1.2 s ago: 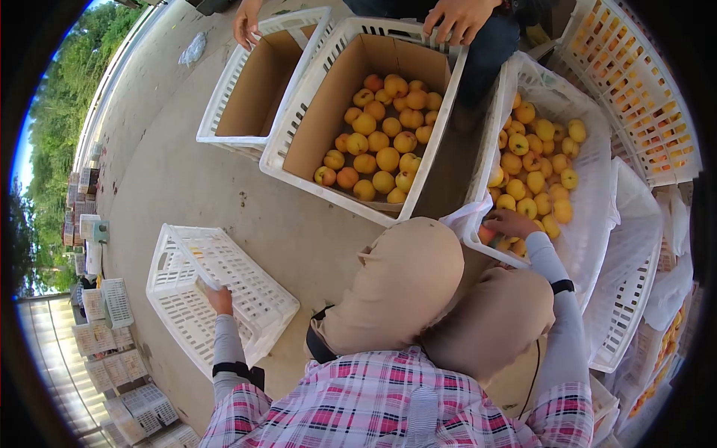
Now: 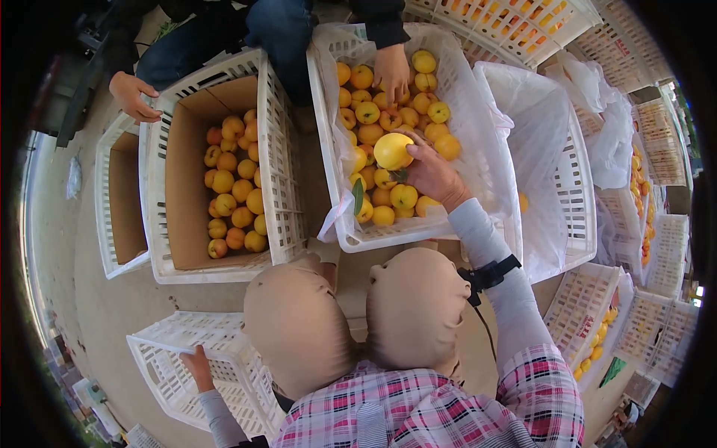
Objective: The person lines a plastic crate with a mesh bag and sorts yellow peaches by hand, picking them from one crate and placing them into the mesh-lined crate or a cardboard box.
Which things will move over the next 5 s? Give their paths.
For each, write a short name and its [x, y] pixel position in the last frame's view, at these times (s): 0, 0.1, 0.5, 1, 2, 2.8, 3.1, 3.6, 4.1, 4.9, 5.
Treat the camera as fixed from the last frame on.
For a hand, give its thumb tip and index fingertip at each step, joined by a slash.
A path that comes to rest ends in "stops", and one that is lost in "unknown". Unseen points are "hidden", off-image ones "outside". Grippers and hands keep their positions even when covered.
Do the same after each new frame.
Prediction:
empty white plastic crate: [204, 370] [201, 366] [186, 350] stops
yellow peach with leaf: [393, 150] [393, 155] [399, 156] [261, 190] [257, 232] stops
yellow peach: hidden hidden hidden hidden [400, 197] [230, 181] [251, 234] hidden hidden hidden hidden
yellow peach: hidden hidden hidden hidden hidden hidden [381, 176] [372, 166] [240, 170] hidden hidden
left hand: [196, 345]/[187, 346] [201, 348]/[191, 350] [210, 258]/[206, 237] [250, 183]/[265, 170] [247, 220]/[241, 209] [243, 181]/[240, 164] [250, 230]/[243, 215] [259, 178]/[258, 164] [254, 173]/[246, 154] [251, 184]/[250, 172] [258, 174]/[257, 161]
right hand: [412, 140]/[390, 139] [408, 147]/[395, 136] [422, 142]/[395, 152] [405, 159]/[407, 155] [400, 210]/[405, 188] [354, 141]/[361, 153] [382, 188]/[384, 164] [374, 164]/[375, 165] [370, 111]/[369, 127] [395, 163]/[388, 142] [391, 165]/[382, 143]

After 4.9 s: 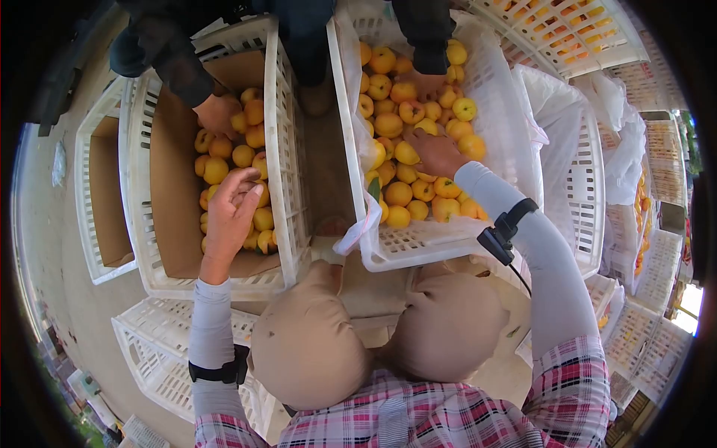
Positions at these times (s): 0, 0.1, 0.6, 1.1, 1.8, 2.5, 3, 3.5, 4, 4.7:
yellow peach: [408, 152] [405, 151] [402, 140] [226, 186] hidden hidden hidden hidden hidden hidden
yellow peach with red blush: hidden hidden hidden hidden [396, 157] [356, 139] [306, 123] [309, 127] [314, 145] [316, 169]
yellow peach: hidden hidden hidden hidden hidden hidden hidden [384, 151] [379, 110] [329, 116]
left hand: [258, 190]/[255, 173] [267, 178]/[266, 161] [332, 165]/[335, 135] [224, 169]/[227, 159] [310, 133]/[314, 116] [359, 167]/[345, 112] [283, 120]/[315, 115] [281, 121]/[308, 111] [286, 123]/[312, 121] [320, 134]/[316, 102]
right hand: [418, 163]/[411, 138] [413, 164]/[405, 138] [406, 150]/[400, 126] [391, 141]/[389, 128] [400, 165]/[392, 141] [373, 108]/[356, 162] [401, 169]/[408, 150] [381, 163]/[383, 132] [400, 92]/[373, 97] [341, 142]/[344, 91]

